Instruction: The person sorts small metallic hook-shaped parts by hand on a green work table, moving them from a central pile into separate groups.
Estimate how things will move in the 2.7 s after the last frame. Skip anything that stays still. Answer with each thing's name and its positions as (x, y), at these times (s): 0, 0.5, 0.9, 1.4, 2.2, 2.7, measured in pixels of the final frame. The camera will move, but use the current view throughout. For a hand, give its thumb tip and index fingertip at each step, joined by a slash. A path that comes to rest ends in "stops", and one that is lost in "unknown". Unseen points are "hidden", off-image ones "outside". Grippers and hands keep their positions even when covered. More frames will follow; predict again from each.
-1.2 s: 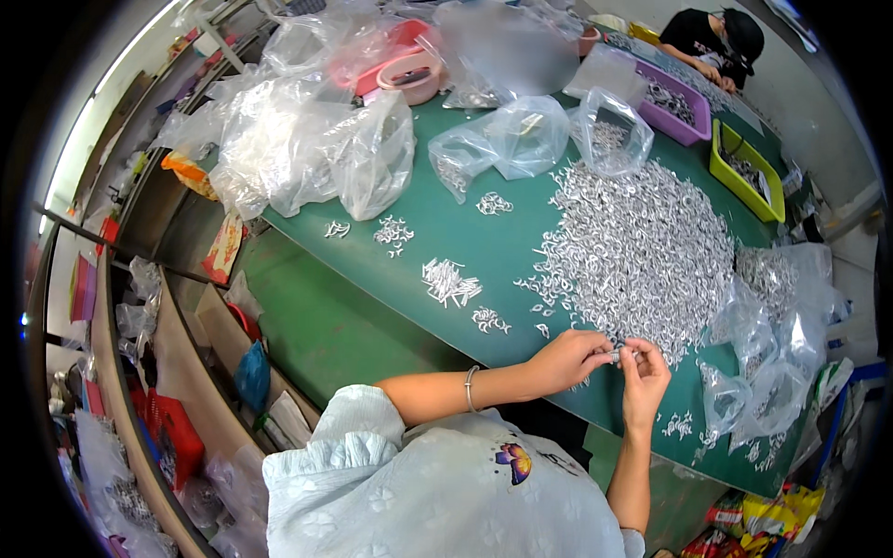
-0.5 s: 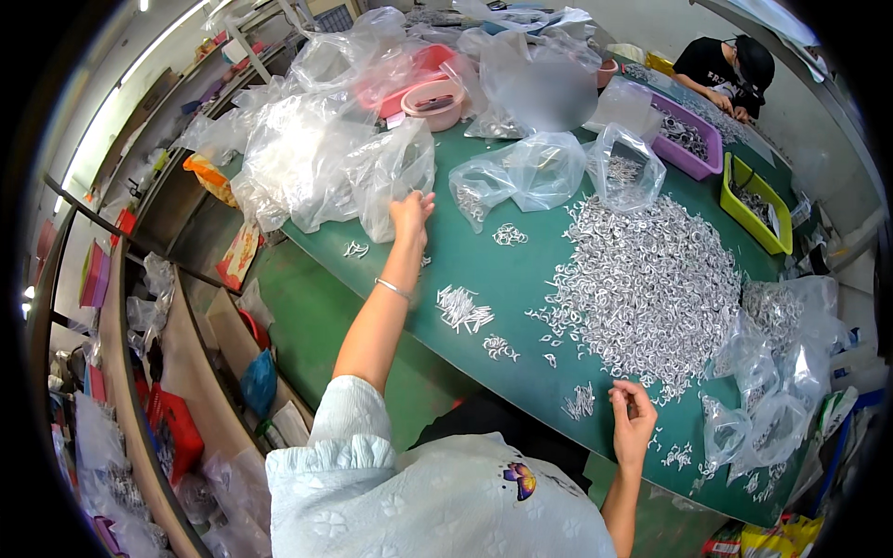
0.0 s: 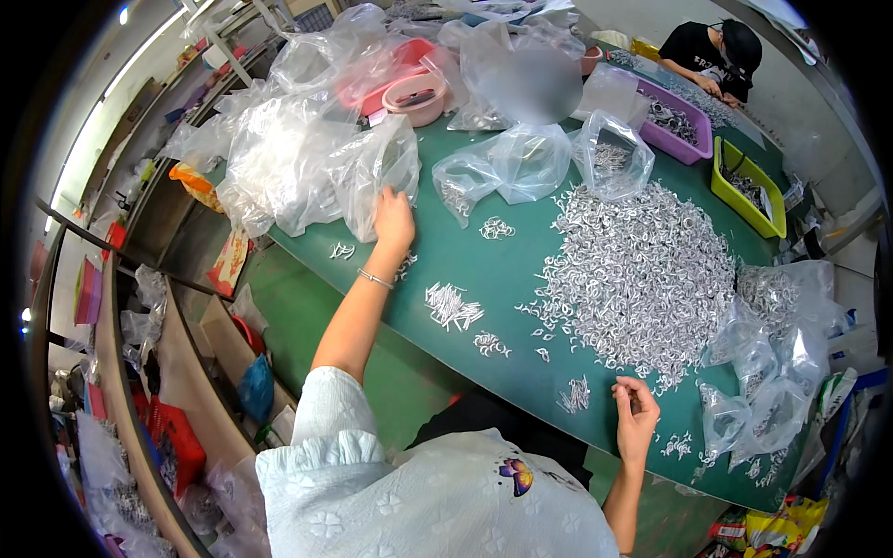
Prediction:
left hand: (408, 209)/(403, 195) (411, 194)/(408, 192) (400, 165)/(385, 155) (595, 280)/(601, 253) (666, 201)/(650, 188) (670, 226)/(659, 198)
right hand: (618, 389)/(616, 382) (617, 387)/(615, 381) (616, 386)/(615, 379) (651, 312)/(665, 293) (696, 214)/(698, 213) (692, 209)/(683, 211)

